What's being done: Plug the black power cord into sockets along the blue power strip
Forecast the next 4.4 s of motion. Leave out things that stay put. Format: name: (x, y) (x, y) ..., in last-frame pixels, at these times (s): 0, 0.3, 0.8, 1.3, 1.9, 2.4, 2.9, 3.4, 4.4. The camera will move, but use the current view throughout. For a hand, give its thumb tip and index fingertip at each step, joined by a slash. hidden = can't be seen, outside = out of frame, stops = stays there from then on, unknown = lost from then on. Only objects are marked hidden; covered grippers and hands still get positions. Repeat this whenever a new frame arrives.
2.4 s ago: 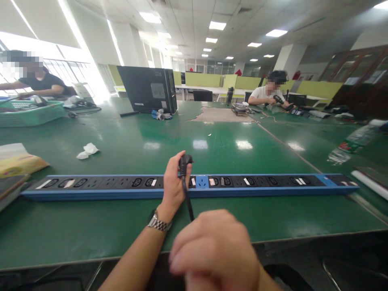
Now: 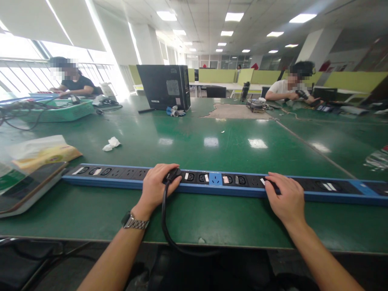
black power cord with plug: (164, 215) (164, 215) (163, 215) (166, 216) (166, 215) (166, 215) (188, 211) (215, 211) (209, 211)
left hand: (180, 176)/(178, 168) (184, 180)/(180, 167) (187, 187)/(181, 169) (187, 184)/(182, 168) (179, 178)/(179, 167) (177, 176)/(175, 168) (203, 175)/(201, 167) (219, 179)/(220, 168) (218, 177)/(218, 166)

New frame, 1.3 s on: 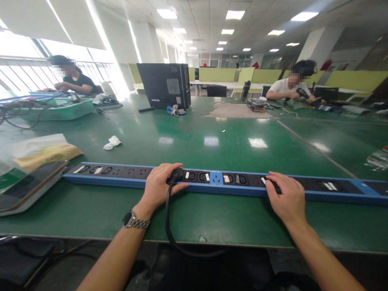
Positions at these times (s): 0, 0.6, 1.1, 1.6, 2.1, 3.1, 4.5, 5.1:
black power cord with plug: (167, 215) (167, 214) (167, 213) (189, 209) (216, 210) (210, 210) (215, 210) (220, 211)
left hand: (188, 183)/(183, 167) (180, 177)/(180, 166) (178, 175)/(176, 167) (204, 174)/(202, 166) (220, 178)/(220, 167) (219, 176)/(219, 165) (218, 179)/(218, 169) (216, 188)/(220, 172)

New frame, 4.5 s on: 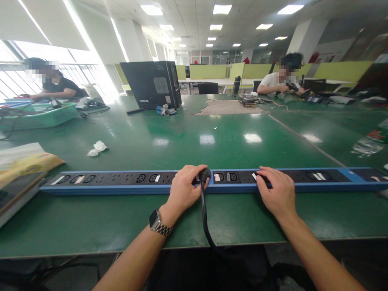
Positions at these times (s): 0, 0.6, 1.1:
left hand: (208, 179)/(208, 169) (207, 189)/(210, 172) (211, 189)/(205, 167)
right hand: (258, 177)/(257, 175) (259, 177)/(257, 175) (226, 186)/(222, 191)

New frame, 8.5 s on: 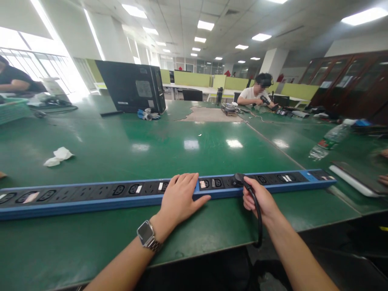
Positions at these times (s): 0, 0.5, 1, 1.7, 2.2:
black power cord with plug: (258, 208) (256, 206) (265, 210) (261, 214) (251, 211)
right hand: (243, 176)/(246, 193) (238, 175)/(243, 192) (260, 189)/(261, 207) (253, 190)/(255, 209) (243, 185)/(243, 203)

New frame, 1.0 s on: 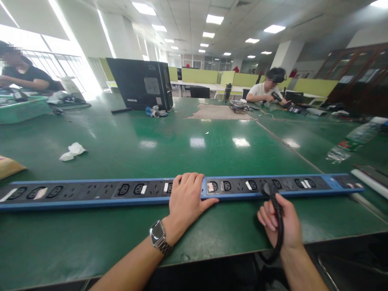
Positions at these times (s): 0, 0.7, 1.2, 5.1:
black power cord with plug: (279, 217) (275, 221) (263, 217) (267, 219)
left hand: (217, 199)/(205, 178) (216, 202)/(205, 180) (217, 202)/(206, 179) (189, 235)/(191, 205)
right hand: (274, 194)/(274, 214) (266, 194)/(267, 215) (254, 188)/(254, 208) (259, 188)/(260, 208)

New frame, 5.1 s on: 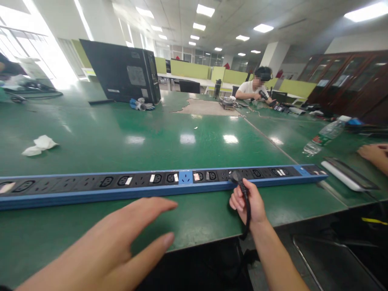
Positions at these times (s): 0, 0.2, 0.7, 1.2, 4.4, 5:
black power cord with plug: (248, 205) (249, 204) (247, 200) (247, 200) (246, 197) (242, 204)
left hand: (173, 225)/(176, 197) (181, 196)/(179, 175) (183, 198)/(179, 174) (189, 183)/(179, 167) unknown
right hand: (242, 178)/(242, 196) (243, 176)/(243, 194) (230, 167)/(235, 183) (231, 166)/(236, 182) (230, 167)/(235, 182) (227, 170)/(232, 186)

